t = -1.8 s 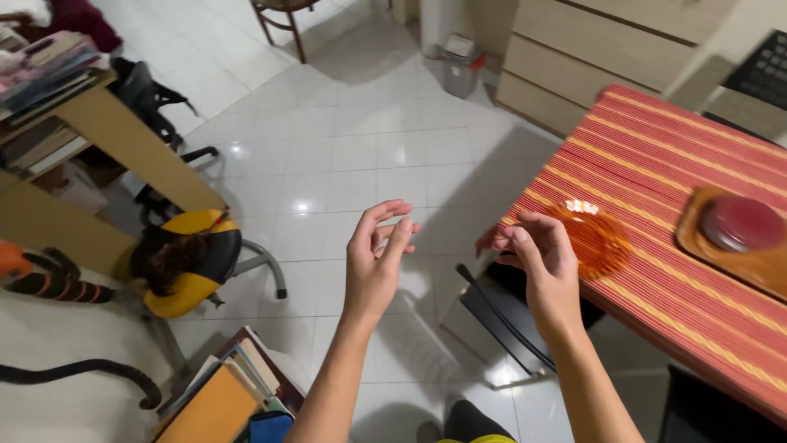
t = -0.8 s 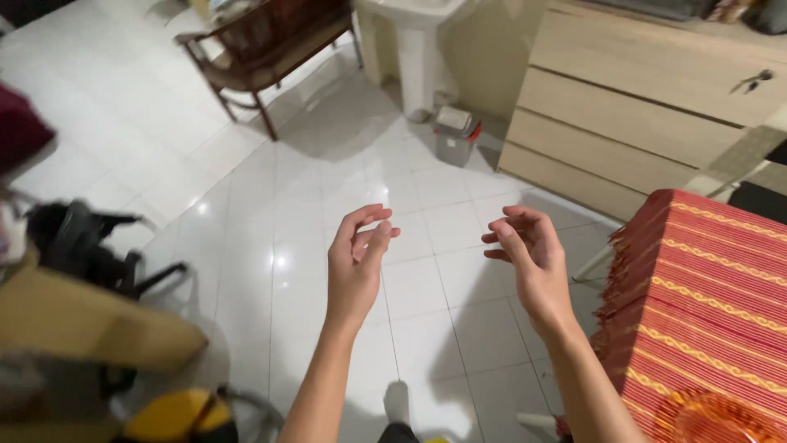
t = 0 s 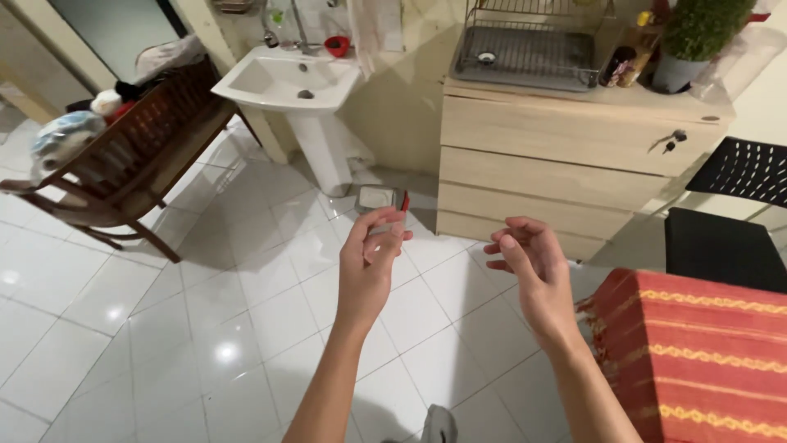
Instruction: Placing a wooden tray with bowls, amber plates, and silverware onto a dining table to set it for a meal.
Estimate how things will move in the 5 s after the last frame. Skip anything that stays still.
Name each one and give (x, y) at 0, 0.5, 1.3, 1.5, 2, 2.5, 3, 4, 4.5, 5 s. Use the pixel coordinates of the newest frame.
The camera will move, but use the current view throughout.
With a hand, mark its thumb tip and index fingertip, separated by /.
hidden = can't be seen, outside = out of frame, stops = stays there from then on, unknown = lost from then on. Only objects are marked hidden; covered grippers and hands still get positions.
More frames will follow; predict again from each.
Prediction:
amber glass plate: hidden outside outside outside outside outside outside (775, 199) outside outside
left hand: (400, 230)/(398, 215) (436, 93)/(435, 93) outside outside outside outside (480, 3)/(486, 14) (723, 150)/(737, 153) outside outside
right hand: (508, 238)/(507, 222) (515, 102)/(515, 98) outside outside outside outside outside outside outside outside

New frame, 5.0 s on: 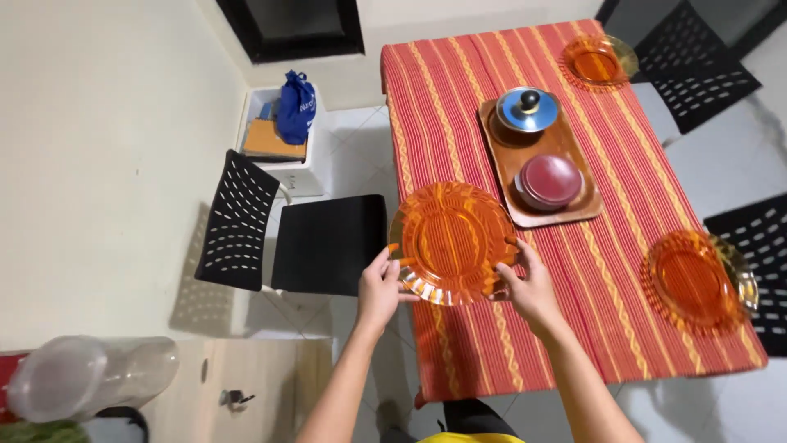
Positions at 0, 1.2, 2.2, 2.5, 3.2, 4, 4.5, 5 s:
amber glass plate: (453, 242) (436, 174) (432, 169) (430, 169) (417, 159) (417, 159) hidden hidden
left hand: (396, 262)/(392, 245) (401, 187)/(401, 184) (397, 182)/(396, 179) (398, 185)/(394, 181) (379, 211)/(371, 206) outside outside outside
right hand: (499, 265)/(507, 238) (471, 187)/(478, 175) (470, 181)/(477, 170) (468, 178)/(474, 171) (436, 187)/(434, 178) outside outside outside

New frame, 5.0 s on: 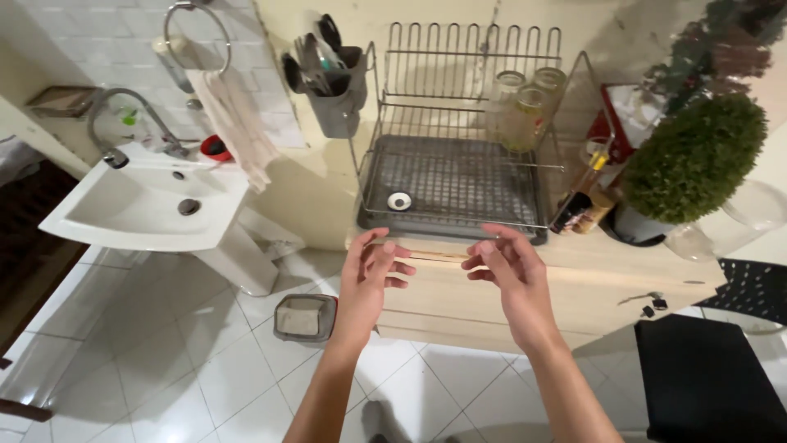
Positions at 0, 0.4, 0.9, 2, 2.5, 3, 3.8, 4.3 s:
spoon with gold handle: hidden hidden hidden (301, 43) (326, 91) (329, 130) (334, 132) (339, 127)
fork with gold handle: hidden hidden hidden hidden hidden hidden (278, 73) (231, 42)
left hand: (387, 246)/(385, 231) (317, 208)/(323, 192) (263, 151)/(274, 136) (260, 147)/(273, 137) (257, 140)/(269, 133) (263, 135)/(273, 126) (279, 88)/(275, 101) (230, 43)/(226, 49)
right hand: (487, 247)/(482, 229) (417, 211)/(417, 192) (296, 142)/(308, 127) (304, 38)/(310, 43) (339, 71)/(337, 74) (329, 124)/(331, 129) (334, 124)/(335, 129) (340, 121)/(341, 125)

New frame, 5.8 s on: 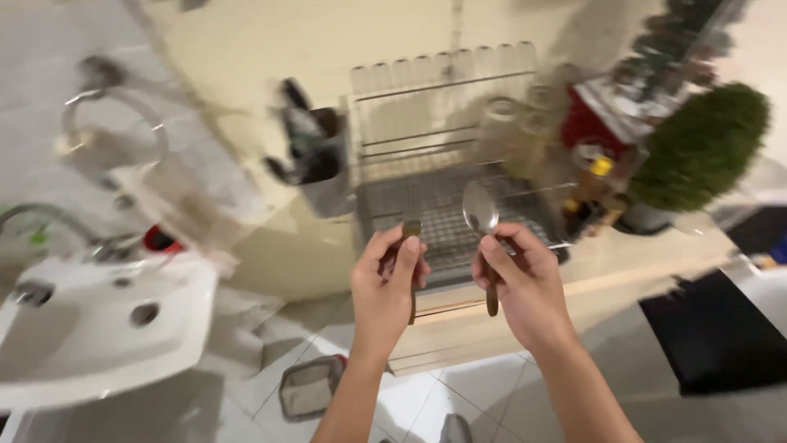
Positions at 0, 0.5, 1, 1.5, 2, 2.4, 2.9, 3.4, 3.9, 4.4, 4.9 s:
spoon with gold handle: (487, 246) (703, 318) outside outside outside outside outside outside outside outside outside
fork with gold handle: (412, 246) (625, 270) outside outside outside outside outside outside outside outside outside
left hand: (410, 241)/(414, 235) (622, 267)/(620, 269) outside outside outside outside outside outside outside outside outside
right hand: (489, 241)/(489, 238) (718, 313)/(708, 308) outside outside outside outside outside outside outside outside outside

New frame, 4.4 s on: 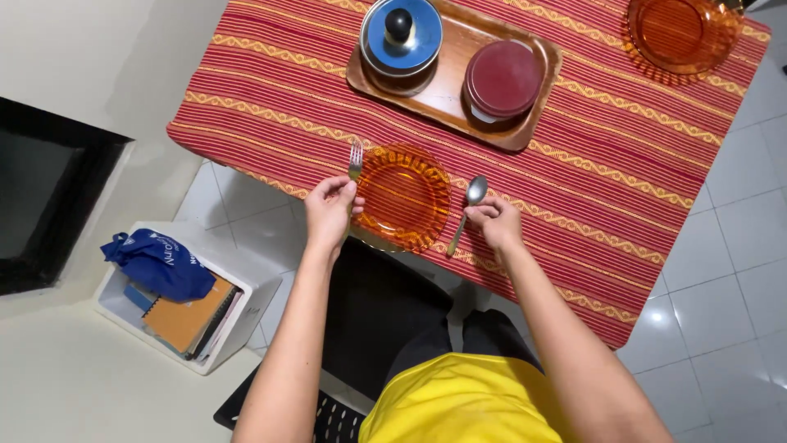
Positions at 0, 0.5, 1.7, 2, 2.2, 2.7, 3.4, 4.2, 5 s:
fork with gold handle: (352, 185) (352, 190) (335, 163) (336, 162) (335, 163) (339, 156) (388, 215) hidden hidden
left hand: (353, 183)/(353, 179) (353, 190)/(352, 188) (339, 165)/(336, 161) (340, 165)/(336, 163) (339, 166)/(335, 165) (343, 155)/(337, 160) (645, 172)/(630, 166) outside outside
right hand: (468, 211)/(472, 206) (462, 208)/(472, 203) (471, 205)/(473, 208) (471, 205)/(473, 209) (471, 206)/(473, 210) (480, 204)/(483, 207) (711, 247)/(711, 240) outside outside

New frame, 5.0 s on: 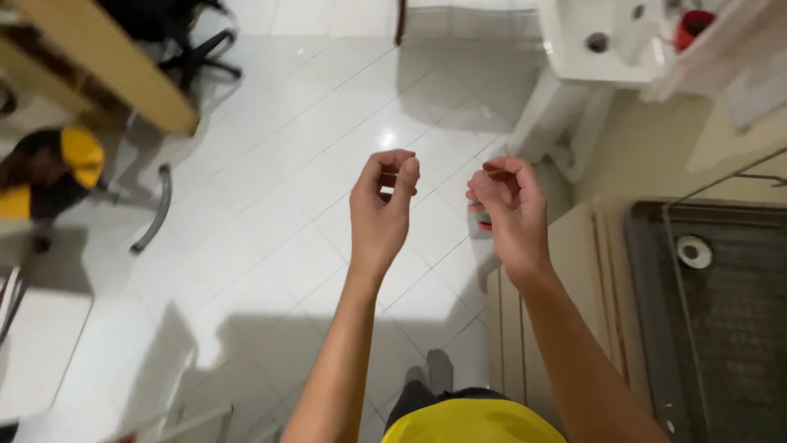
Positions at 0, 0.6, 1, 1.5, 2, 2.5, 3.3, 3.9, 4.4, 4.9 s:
fork with gold handle: hidden hidden hidden hidden outside outside outside (679, 49) (673, 20) outside
left hand: (413, 162)/(412, 163) (548, 108)/(546, 113) (623, 50)/(621, 57) outside outside outside outside outside (645, 36)/(657, 29) (637, 19)/(641, 20)
right hand: (477, 178)/(482, 169) (608, 154)/(625, 148) (692, 104)/(719, 100) (761, 34)/outside outside outside outside (743, 42)/(731, 47) (735, 7)/(727, 12) (744, 42)/(730, 47)

